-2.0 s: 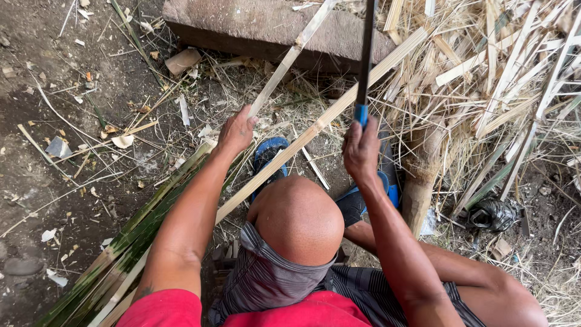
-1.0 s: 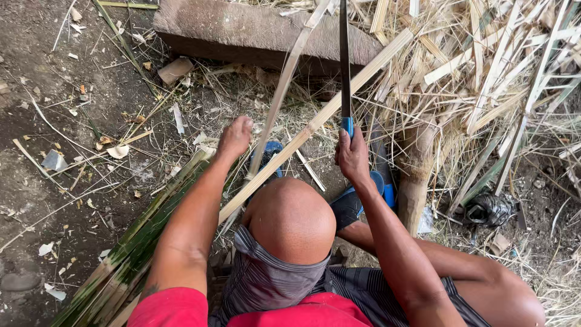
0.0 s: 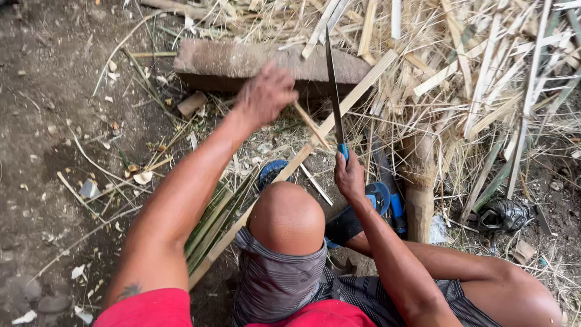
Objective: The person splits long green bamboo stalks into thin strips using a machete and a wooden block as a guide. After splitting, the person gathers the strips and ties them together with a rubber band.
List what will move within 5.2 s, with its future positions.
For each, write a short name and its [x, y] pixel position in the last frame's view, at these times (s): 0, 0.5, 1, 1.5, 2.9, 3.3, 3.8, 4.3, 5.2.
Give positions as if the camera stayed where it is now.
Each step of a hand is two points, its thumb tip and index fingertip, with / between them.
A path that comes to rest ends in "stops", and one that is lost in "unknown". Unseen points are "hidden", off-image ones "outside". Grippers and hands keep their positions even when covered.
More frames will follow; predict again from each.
machete with blue handle: [335, 104] [346, 109] [264, 120] [265, 120] [366, 47] [363, 57] [340, 92] [269, 129] [257, 148]
long bamboo strip with green back: [287, 171] [282, 178] [256, 155] [253, 152] [265, 131] [265, 131] [246, 164] [242, 161] [238, 161]
large wooden block: [271, 65] [271, 65] [271, 65] [271, 65] [258, 66] [255, 68] [259, 77] stops
left hand: [280, 89]/[290, 93] [289, 175]/[288, 160] [254, 163]/[252, 152] [258, 165]/[256, 155] [263, 80]/[244, 95] [270, 76]/[260, 93] [253, 170]/[253, 170] [258, 163]/[255, 161] [252, 169]/[248, 169]
right hand: [340, 156]/[342, 162] [345, 154]/[349, 163] [307, 157]/[319, 159] [303, 144]/[321, 147] [354, 73]/[362, 67] [353, 103]/[360, 92] [343, 132]/[355, 133] [296, 159]/[313, 157] [298, 165]/[314, 158]

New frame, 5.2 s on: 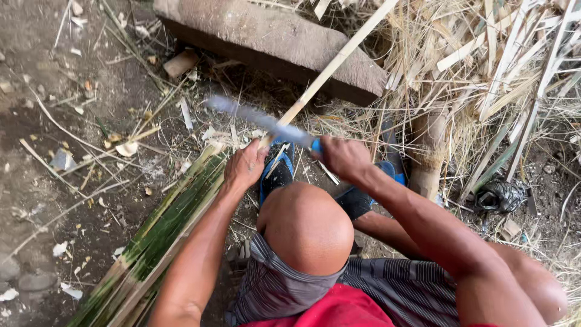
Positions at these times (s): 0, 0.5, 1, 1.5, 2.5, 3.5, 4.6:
machete with blue handle: [272, 126] [275, 131] [316, 87] [369, 41] [435, 12] [356, 69] [370, 158]
long bamboo strip with green back: [261, 145] [264, 146] [254, 151] [248, 156] [241, 156] [247, 163] [142, 258]
left hand: [265, 149]/[260, 149] [262, 155]/[255, 154] [259, 153]/[253, 139] [256, 152]/[251, 151] [251, 151]/[249, 156] [252, 158]/[248, 151] [211, 181]/[198, 178]
right hand: [317, 148]/[333, 141] [338, 145]/[345, 141] [345, 130]/[357, 128] [377, 80]/[394, 86] [424, 52]/[430, 65] [383, 107]/[395, 100] [211, 153]/[216, 141]

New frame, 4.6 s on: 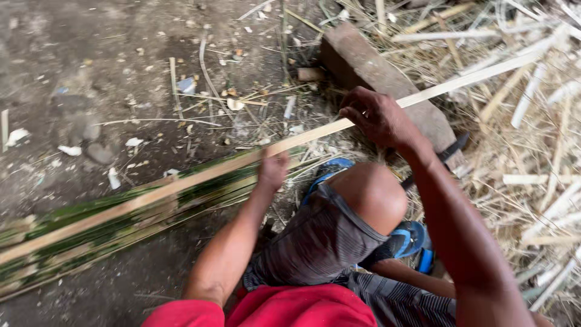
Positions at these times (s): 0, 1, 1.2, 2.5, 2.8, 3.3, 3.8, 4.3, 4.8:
machete with blue handle: [436, 162] [436, 162] [436, 162] [436, 162] [436, 162] [436, 162] [470, 193] [483, 152] [406, 130]
long bamboo strip with green back: [268, 152] [356, 95] [477, 28] [562, 110] outside [559, 99] [529, 103] [452, 123] [433, 125]
left hand: [286, 156]/[273, 151] [521, 133]/[533, 90] [520, 115]/[532, 85] [457, 213]/[445, 193] [450, 237]/[442, 236] [399, 176]/[386, 179] [368, 141]/[357, 141] [375, 158]/[376, 155] [364, 156]/[358, 164]
right hand: [346, 112]/[351, 107] [519, 121]/[545, 118] [528, 83]/[561, 94] [529, 131]/[526, 149] outside [422, 186]/[427, 196] [428, 192]/[425, 197] [431, 191]/[434, 197] [396, 186]/[408, 192]

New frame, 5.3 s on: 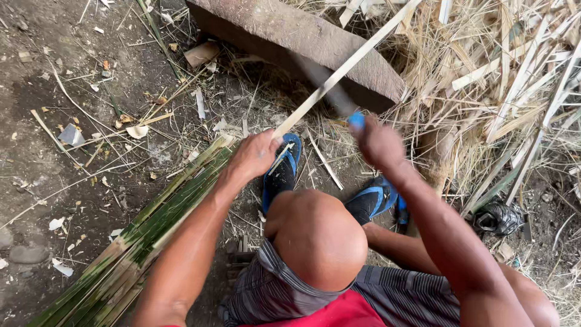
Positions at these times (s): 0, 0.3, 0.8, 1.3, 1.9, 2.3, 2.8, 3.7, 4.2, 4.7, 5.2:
machete with blue handle: [334, 94] [408, 54] [287, 109] [369, 76] [431, 50] [352, 91] [313, 93] [344, 66] [293, 99] [381, 57] [402, 56]
long bamboo strip with green back: [331, 82] [325, 87] [335, 84] [328, 86] [339, 83] [340, 80] [340, 77] [337, 73] [328, 80] [289, 116] [264, 141]
left hand: [276, 141]/[271, 148] [253, 161]/[250, 164] [266, 152]/[263, 152] [264, 150]/[256, 131] [264, 156]/[259, 157] [265, 154]/[263, 155] [273, 150]/[276, 154] [277, 146]/[274, 136] [297, 118]/[298, 123] [260, 154]/[254, 156] [258, 157]/[254, 157]
right hand: [353, 129]/[367, 127] [407, 84]/[413, 104] [333, 152]/[351, 149] [385, 125]/[396, 120] [421, 91]/[429, 106] [378, 121]/[385, 121] [356, 132]/[368, 127] [367, 104]/[384, 113] [345, 122]/[361, 119] [390, 90]/[402, 102] [415, 88]/[424, 96]

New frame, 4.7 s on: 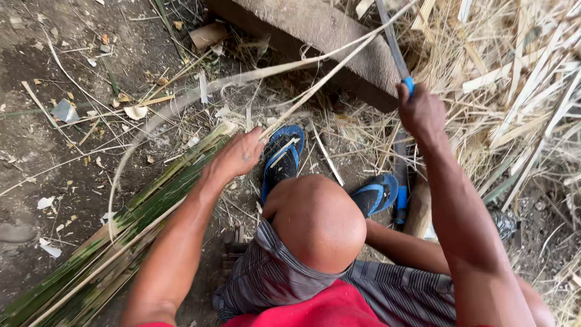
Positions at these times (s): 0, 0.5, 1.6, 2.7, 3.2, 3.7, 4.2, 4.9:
machete with blue handle: [396, 53] [415, 53] [299, 109] [313, 89] [379, 64] [386, 63] [328, 81] [336, 78]
long bamboo strip with green back: [295, 107] [268, 132] [281, 126] [289, 124] [291, 119] [266, 140] [299, 113] [275, 135]
left hand: [263, 144]/[256, 146] [261, 147]/[257, 147] [280, 136]/[277, 130] [271, 142]/[279, 119] [303, 122]/[301, 94] [260, 157]/[250, 155] [312, 104]/[309, 97] [271, 140]/[271, 136]
right hand: [398, 88]/[408, 101] [422, 88]/[430, 97] [354, 136]/[371, 134] [348, 142]/[362, 146] [384, 112]/[393, 122] [393, 108]/[406, 118] [357, 127]/[372, 128] [353, 124]/[368, 128]

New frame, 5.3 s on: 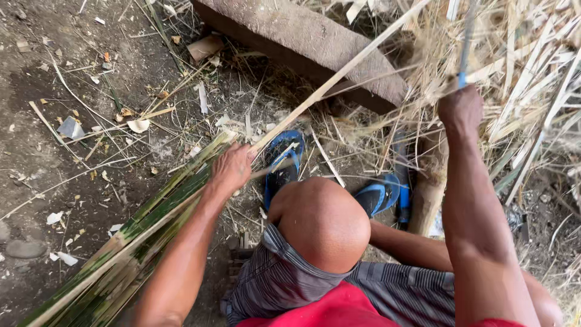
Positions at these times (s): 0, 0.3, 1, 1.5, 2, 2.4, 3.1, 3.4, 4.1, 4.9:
machete with blue handle: [467, 45] [301, 101] [343, 84] [314, 89] [282, 131] [299, 121] [350, 77] [385, 63] [442, 55] [294, 112]
long bamboo strip with green back: [254, 150] [266, 141] [264, 145] [268, 140] [269, 143] [276, 141] [287, 112] [249, 162] [256, 153] [268, 146]
left hand: [253, 155]/[251, 152] [270, 139]/[264, 137] [260, 151]/[257, 146] [272, 141]/[268, 141] [272, 148]/[268, 156] [278, 143]/[275, 141] [307, 105]/[302, 91] [250, 163]/[245, 153] [256, 161]/[254, 160] [272, 152]/[270, 158]
right hand: [446, 78]/[447, 93] [348, 144]/[359, 134] [375, 128]/[384, 128] [360, 137]/[366, 131] [340, 151]/[342, 145] [350, 141]/[365, 138] [359, 121]/[374, 121] [394, 103]/[409, 110] [438, 85]/[442, 100] [345, 148]/[355, 144]

